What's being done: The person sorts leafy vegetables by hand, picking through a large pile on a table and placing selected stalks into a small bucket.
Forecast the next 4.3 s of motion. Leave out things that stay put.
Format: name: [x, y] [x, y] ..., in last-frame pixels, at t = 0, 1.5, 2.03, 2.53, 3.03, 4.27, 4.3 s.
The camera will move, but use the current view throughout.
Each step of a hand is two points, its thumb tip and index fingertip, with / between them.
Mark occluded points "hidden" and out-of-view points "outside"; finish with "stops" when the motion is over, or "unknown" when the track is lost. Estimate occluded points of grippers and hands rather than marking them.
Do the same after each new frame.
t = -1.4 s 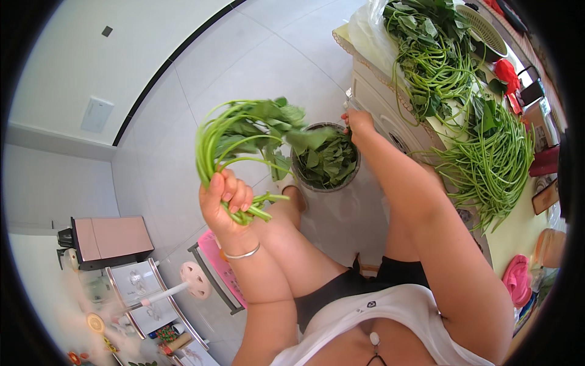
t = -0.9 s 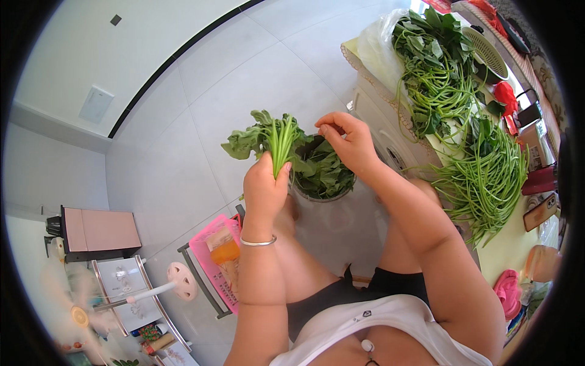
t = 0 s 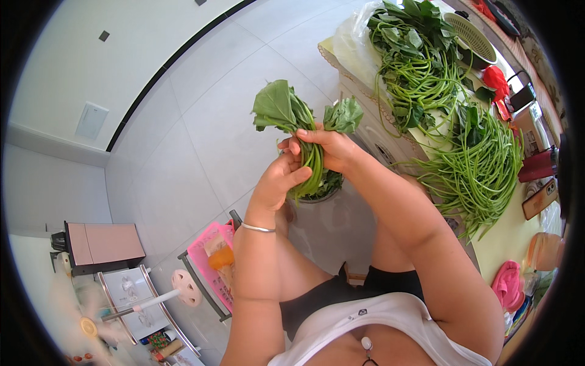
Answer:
bunch of leafy green stalks: [307, 142] [276, 152] [268, 154] [273, 146] [261, 150] [265, 163] [265, 162]
left hand: [309, 167]/[309, 153] [293, 160]/[291, 165] [292, 162]/[294, 163] [293, 153]/[293, 159] [278, 161]/[275, 164] [282, 182]/[278, 184] [282, 183]/[279, 184]
right hand: [300, 128]/[290, 132] [316, 145]/[313, 139] [293, 160]/[286, 153] [295, 142]/[296, 140] [305, 115]/[301, 126] [294, 163]/[291, 159] [293, 161]/[290, 156]

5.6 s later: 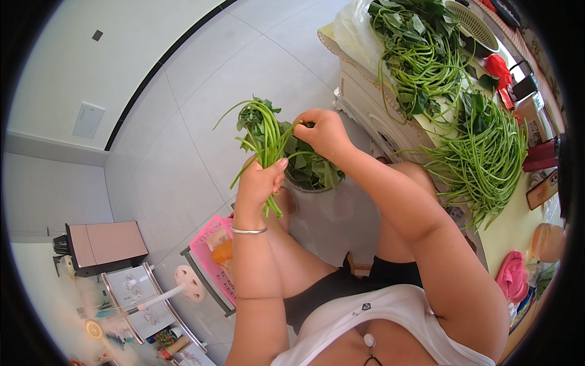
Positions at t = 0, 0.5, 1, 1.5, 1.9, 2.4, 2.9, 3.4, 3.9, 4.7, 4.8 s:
bunch of leafy green stalks: [269, 146] [244, 152] [250, 150] [259, 150] [283, 150] [283, 147] [262, 147] [276, 140] [286, 139] [290, 145] [290, 146]
left hand: [286, 159]/[282, 165] [261, 156]/[259, 162] [268, 158]/[268, 165] [276, 169]/[273, 169] [285, 173]/[280, 166] [291, 171]/[285, 163] [271, 165]/[263, 161] [268, 169]/[264, 162] [276, 167]/[270, 162] [286, 169]/[276, 167] [287, 168]/[277, 166]
right hand: [302, 125]/[300, 123] [302, 153]/[297, 149] [313, 112]/[309, 113] [301, 127]/[297, 121] [302, 136]/[291, 130] [297, 155]/[297, 148] [335, 94]/[333, 95] [294, 121]/[293, 108] [299, 113]/[297, 114] [306, 124]/[306, 118] [306, 123]/[306, 119]

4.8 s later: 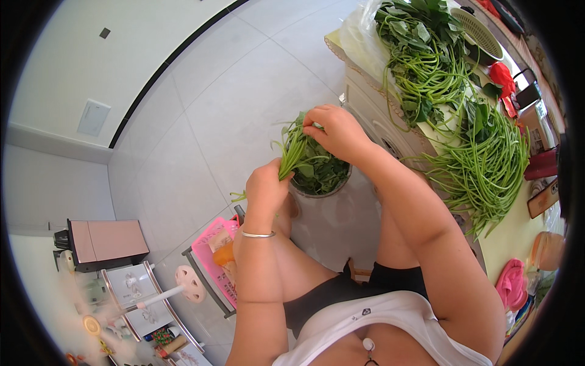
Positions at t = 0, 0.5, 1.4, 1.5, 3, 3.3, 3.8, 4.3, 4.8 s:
bunch of leafy green stalks: [293, 151] [296, 151] [281, 146] [285, 146] [238, 152] [238, 152] [234, 155] [251, 157] [253, 155]
left hand: [291, 172]/[280, 170] [289, 173]/[279, 169] [280, 169]/[269, 165] [283, 169]/[273, 165] [231, 177]/[247, 182] [233, 173]/[248, 179] [224, 175]/[238, 182] [240, 175]/[254, 188] [244, 177]/[259, 188]
right hand: [311, 129]/[311, 124] [312, 134]/[310, 131] [305, 145]/[306, 142] [304, 140]/[305, 138] [278, 146]/[274, 146] [294, 133]/[293, 136] [305, 113]/[298, 110] [279, 146]/[272, 136] [282, 148]/[278, 140]

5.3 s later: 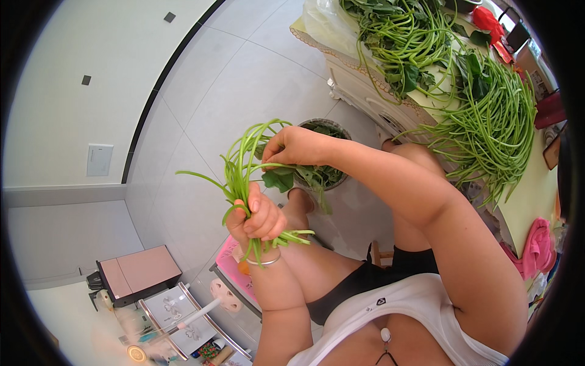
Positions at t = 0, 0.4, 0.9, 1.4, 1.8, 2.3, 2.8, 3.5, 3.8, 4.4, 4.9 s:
bunch of leafy green stalks: [239, 174] [257, 170] [241, 174] [226, 176] [226, 177] [251, 171] [225, 180] [225, 183] [238, 182] [233, 186] [225, 188]
left hand: [235, 199]/[251, 208] [253, 195]/[268, 202] [236, 207]/[253, 216] [223, 209]/[238, 215] [224, 206]/[239, 210] [243, 197]/[257, 203] [220, 209]/[236, 215] [222, 211]/[238, 219] [233, 210]/[250, 217] [232, 212]/[249, 217] [227, 220]/[245, 226]
right hand: [270, 163]/[269, 162] [275, 136]/[276, 134] [267, 155]/[261, 151] [273, 159]/[269, 154] [278, 144]/[274, 140] [288, 118]/[293, 121] [311, 114]/[311, 115] [275, 142]/[274, 140] [287, 119]/[286, 120] [282, 138]/[282, 135] [284, 137]/[285, 134]

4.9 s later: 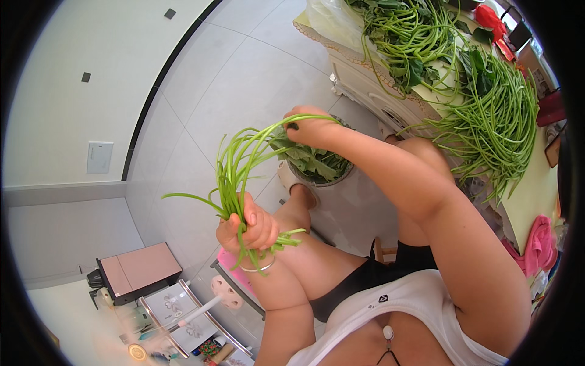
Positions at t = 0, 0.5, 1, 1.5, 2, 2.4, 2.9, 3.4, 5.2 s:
bunch of leafy green stalks: [229, 181] [219, 189] [222, 188] [232, 186] [224, 184] [207, 192] [222, 195] [200, 197] [193, 204]
left hand: [231, 214]/[249, 220] [220, 220]/[238, 224] [224, 221]/[243, 226] [231, 221]/[250, 226] [223, 211]/[240, 215] [212, 214]/[227, 215] [225, 221]/[244, 225] [205, 230]/[224, 232] [200, 242]/[219, 242]
right hand: [288, 131]/[288, 128] [299, 132]/[296, 129] [277, 133]/[272, 131] [283, 140]/[283, 134] [292, 136]/[291, 128] [285, 136]/[283, 126] [293, 128]/[295, 133] [308, 148]/[296, 146] [294, 126]/[290, 125]

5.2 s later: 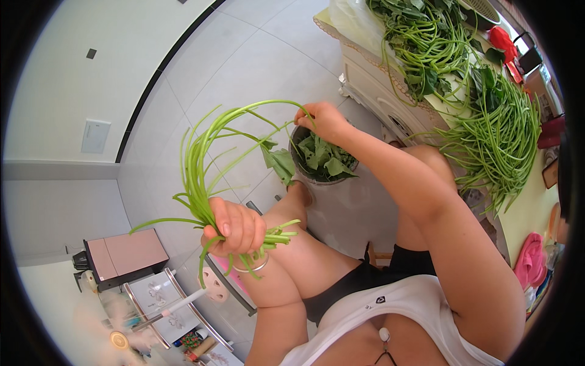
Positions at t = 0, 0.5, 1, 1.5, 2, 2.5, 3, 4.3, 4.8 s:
bunch of leafy green stalks: [198, 188] [215, 186] [205, 182] [204, 183] [212, 188] [204, 193] [209, 191] [223, 174] [253, 156]
left hand: [202, 230]/[223, 231] [216, 232]/[238, 238] [206, 215]/[226, 220] [206, 220]/[227, 222] [214, 222]/[235, 225] [210, 234]/[232, 239] [213, 231]/[234, 237] [232, 177]/[239, 169] [263, 148]/[267, 142]
right hand: [302, 122]/[297, 120] [282, 137]/[274, 136] [300, 116]/[297, 114] [302, 111]/[298, 118] [307, 110]/[306, 115] [299, 135]/[292, 122] [294, 135]/[283, 129] [319, 116]/[322, 110] [310, 125]/[295, 121]

